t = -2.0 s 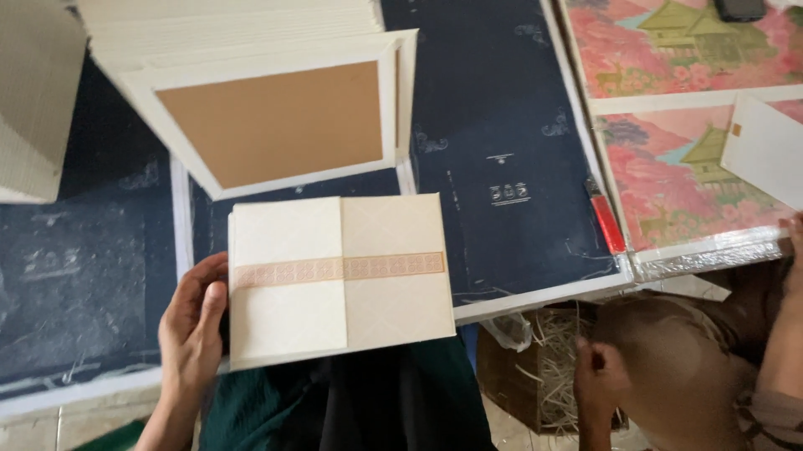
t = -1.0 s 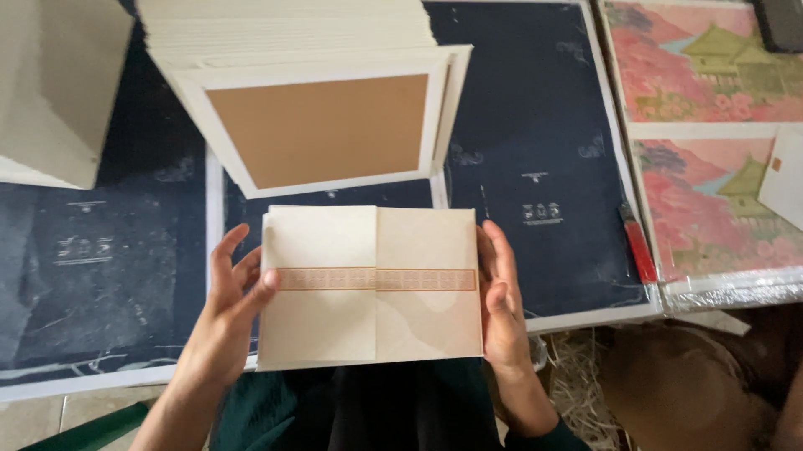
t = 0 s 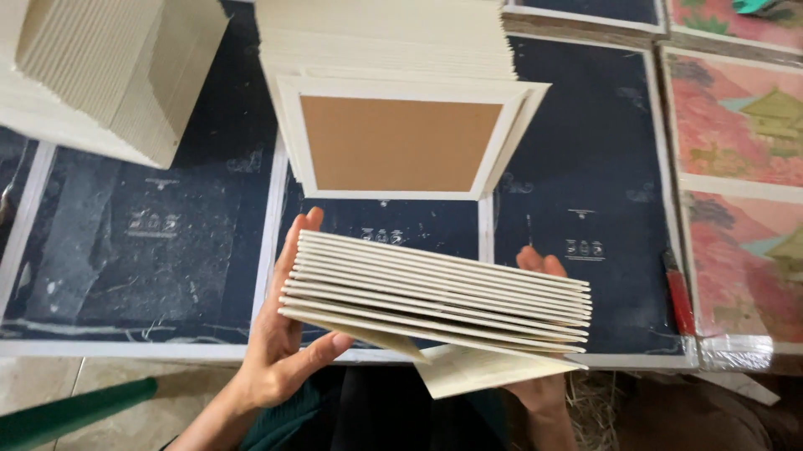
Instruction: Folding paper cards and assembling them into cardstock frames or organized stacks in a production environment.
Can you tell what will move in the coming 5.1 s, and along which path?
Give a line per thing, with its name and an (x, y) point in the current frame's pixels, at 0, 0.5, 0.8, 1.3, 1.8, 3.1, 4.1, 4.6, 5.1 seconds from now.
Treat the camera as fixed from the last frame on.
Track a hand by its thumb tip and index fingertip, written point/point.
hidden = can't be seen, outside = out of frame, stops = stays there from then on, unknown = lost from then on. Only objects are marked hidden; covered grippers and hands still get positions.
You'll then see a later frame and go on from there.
thick bundle of cream folded cards: (433, 301) (430, 280) (506, 342) (486, 384) (501, 381) (513, 374) (697, 357) (652, 330) (397, 301)
thin stack of cream folded cards: hidden hidden hidden hidden hidden (446, 450) outside (319, 403) (319, 403)
left hand: (345, 337)/(297, 225) (351, 301)/(329, 260) (404, 314)/(297, 251) (414, 347)/(488, 361) (408, 346)/(474, 363) (408, 362)/(457, 389) (501, 348)/(418, 316) (478, 303)/(503, 235) (308, 354)/(285, 263)
right hand: (541, 326)/(553, 265) (476, 339)/(470, 341) (543, 430)/(590, 380) outside/(516, 375) outside/(524, 372) outside/(538, 407) (745, 388)/outside (763, 364)/outside (452, 356)/(489, 260)

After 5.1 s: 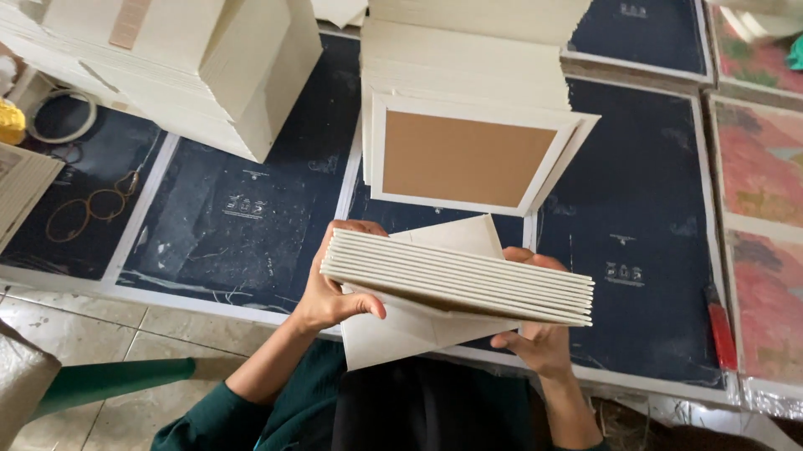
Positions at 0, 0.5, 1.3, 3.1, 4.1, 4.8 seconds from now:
thick bundle of cream folded cards: (457, 282) (380, 302) outside outside hidden hidden
thin stack of cream folded cards: (420, 319) (420, 319) (420, 319) (419, 267) (400, 250) (400, 250)
cream gatefold card with patterned band: hidden hidden hidden hidden (772, 249) (462, 266)
left hand: (380, 314)/(367, 240) (299, 296)/(309, 263) outside (126, 52)/(76, 49) (458, 332)/(464, 261) (442, 259)/(439, 245)
right hand: (498, 340)/(538, 260) (491, 311)/(478, 262) (489, 291)/(495, 266) (496, 291)/(518, 262) (713, 266)/(719, 262) (619, 319)/(616, 308)

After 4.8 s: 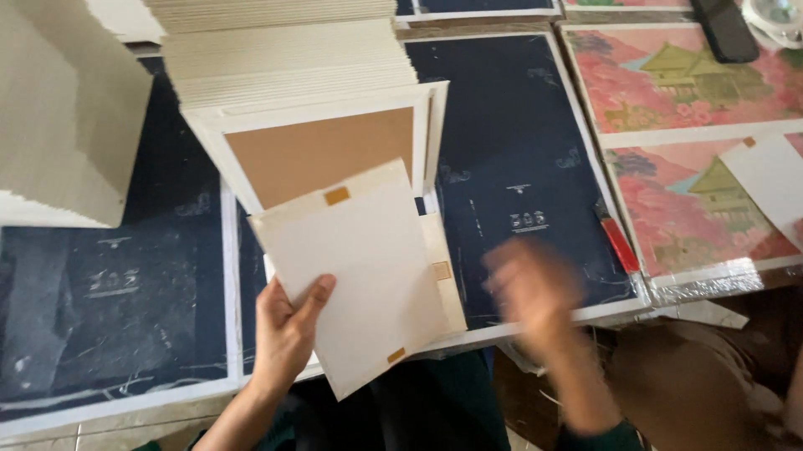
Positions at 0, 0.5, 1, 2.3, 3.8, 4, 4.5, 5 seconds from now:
cream gatefold card with patterned band: (354, 276) (369, 303) (349, 315) (68, 297) (515, 180) (451, 209) (365, 264) (361, 287)
brown board with white border: (326, 153) (326, 153) (326, 153) (326, 153) (348, 284) (309, 302) (309, 302) hidden
red utility knife: (617, 241) (506, 222) (363, 237) (561, 176) hidden hidden (563, 209) (563, 209)
white tape backing strip: hidden hidden (341, 238) (536, 165) (542, 179) stops
left hand: (329, 277)/(324, 261) (340, 294)/(329, 259) (340, 303)/(315, 260) (25, 291)/outside (263, 287)/(249, 247) (259, 303)/(254, 231) (274, 304)/(244, 242) (289, 332)/(281, 292)
right hand: (523, 271)/(519, 261) (507, 243)/(510, 216) (380, 257)/(363, 218) (566, 174)/(588, 187) (601, 258)/(615, 278) (540, 249)/(554, 246) (485, 261)/(484, 247) (468, 269)/(474, 266)

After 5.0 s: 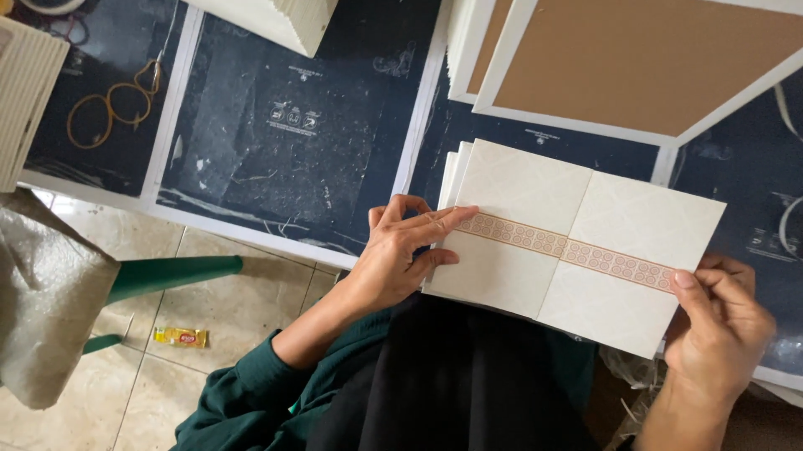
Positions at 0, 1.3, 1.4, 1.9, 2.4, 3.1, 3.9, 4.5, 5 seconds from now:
cream gatefold card with patterned band: (567, 247) (551, 241) (552, 241) (553, 244) (553, 242) (545, 242) (537, 227) stops
white tape backing strip: (788, 207) (788, 207) (788, 207) (788, 207) (788, 207) (788, 207) (788, 207) outside (643, 410)
left hand: (454, 253)/(471, 211) (454, 255)/(467, 206) (455, 254)/(468, 207) (454, 246)/(468, 211) (450, 251)/(466, 205) (440, 267)/(486, 161) (478, 240)/(481, 149) (454, 241)/(456, 161) (450, 236)/(459, 163)
right hand: (678, 275)/(687, 274) (638, 257)/(645, 266) (639, 256)/(647, 265) (643, 260)/(654, 263) (643, 261)/(650, 262) (633, 256)/(652, 274) (681, 228)/(727, 237) outside (688, 437)/(682, 424)

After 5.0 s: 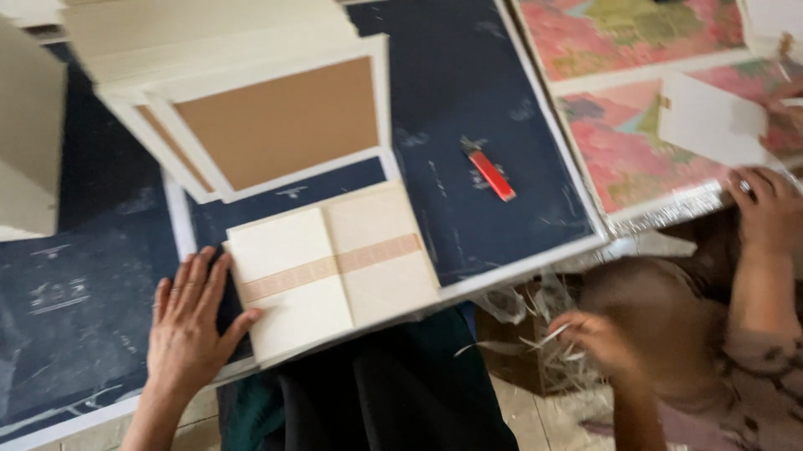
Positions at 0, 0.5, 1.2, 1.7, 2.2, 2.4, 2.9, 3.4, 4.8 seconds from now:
cream gatefold card with patterned band: (335, 266) (335, 266) (335, 266) (335, 266) (335, 266) (335, 266) (335, 266) (335, 266) (310, 253)
brown board with white border: (286, 123) (286, 123) (286, 123) (286, 123) (262, 136) (268, 126) (284, 119) (286, 133) (286, 102)
stack of white-bordered brown boards: (226, 48) (226, 48) (226, 48) (226, 48) (222, 50) (233, 49) (260, 51) (261, 72) (239, 13)
left hand: (255, 316)/(224, 258) (241, 313)/(209, 262) (195, 299)/(167, 265) (182, 178)/(76, 132) (207, 149)/(105, 77) (212, 144)/(92, 61) (221, 111)/(122, 53) (236, 137)/(201, 115) (208, 234)/(199, 223)
right hand: (564, 341)/(555, 333) (715, 171)/(707, 165) (572, 353)/(567, 343) (375, 151)/(387, 97) (326, 151)/(329, 105) (329, 137)/(334, 70) (345, 137)/(354, 89) (347, 137)/(348, 93) (388, 211)/(400, 194)

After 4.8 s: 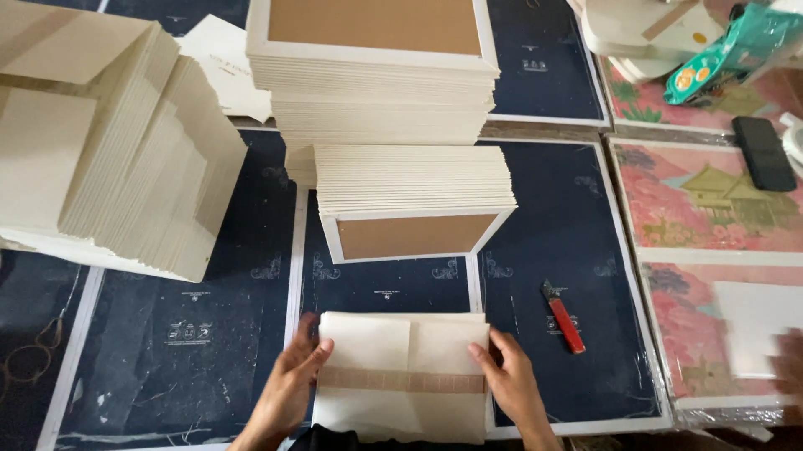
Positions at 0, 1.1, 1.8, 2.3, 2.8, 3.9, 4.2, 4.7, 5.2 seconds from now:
thin stack of cream folded cards: (401, 382) (403, 360) (418, 375) stops
cream gatefold card with patterned band: (404, 378) (403, 354) (420, 369) (420, 369) hidden hidden hidden hidden hidden
cream gatefold card with patterned band: (757, 328) (757, 328) (689, 301) (704, 304) (419, 345) (425, 417) (360, 395) (223, 339) (129, 385)
brown board with white border: (414, 234) (414, 234) (409, 235) (364, 292) (381, 393) stops
red utility knife: (565, 319) (565, 319) (565, 319) (565, 319) (565, 319) (441, 297) (393, 321) (431, 349) hidden
white tape backing strip: hidden hidden hidden hidden hidden (425, 290) (356, 316) (385, 359) (548, 221)
left hand: (330, 343)/(317, 318) (351, 349)/(328, 320) (348, 248)/(316, 224) (277, 291)/(274, 268) (390, 328)/(391, 300) (403, 351)/(401, 305) (334, 319)/(331, 273) (209, 288)/(217, 320) (81, 329)/(75, 371)
right hand: (473, 347)/(485, 329) (495, 331)/(500, 325) (635, 317)/(659, 317) (658, 336)/(669, 310) (465, 381)/(449, 355) (450, 321)/(440, 285) (426, 356)/(392, 325) (463, 366)/(427, 343) (676, 276)/(672, 256)

